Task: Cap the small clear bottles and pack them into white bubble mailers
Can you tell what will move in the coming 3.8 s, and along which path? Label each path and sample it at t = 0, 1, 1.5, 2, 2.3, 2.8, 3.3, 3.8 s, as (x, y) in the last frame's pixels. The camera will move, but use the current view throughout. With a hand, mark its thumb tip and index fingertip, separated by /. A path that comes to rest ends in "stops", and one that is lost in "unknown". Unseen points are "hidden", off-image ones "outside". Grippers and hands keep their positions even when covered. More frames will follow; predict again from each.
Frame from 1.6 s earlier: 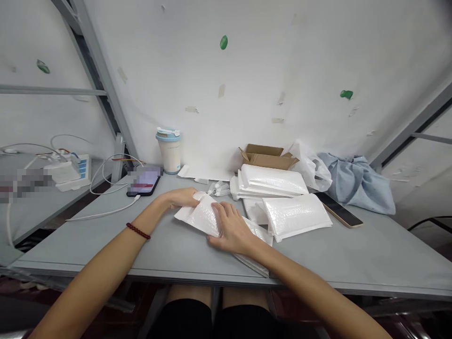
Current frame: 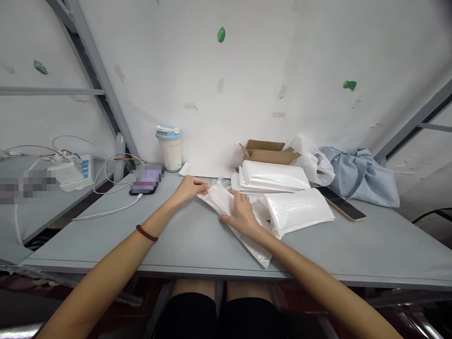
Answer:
left hand: (212, 186)/(210, 186) (210, 185)/(206, 186) (203, 185)/(202, 190) (198, 178)/(197, 183) (204, 185)/(203, 187) (206, 195)/(209, 197) (205, 190)/(209, 190) (209, 179)/(210, 181)
right hand: (223, 216)/(229, 193) (218, 226)/(218, 204) (217, 226)/(218, 205) (226, 213)/(228, 196) (226, 214)/(228, 197) (226, 214)/(228, 197) (217, 230)/(216, 208) (219, 220)/(219, 200)

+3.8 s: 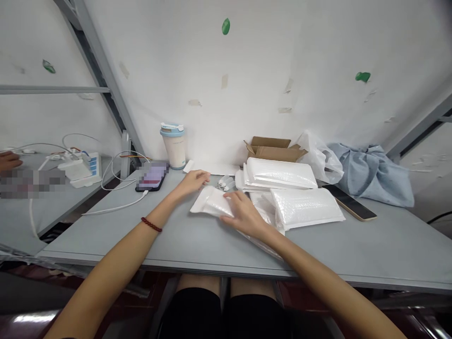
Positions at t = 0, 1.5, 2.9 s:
white bubble mailer: (233, 215) (266, 199) (312, 198)
left hand: (213, 177)/(214, 179) (230, 179)/(225, 184) (194, 172)/(198, 170)
right hand: (223, 218)/(223, 198) (221, 219)/(220, 221) (232, 202)/(231, 198)

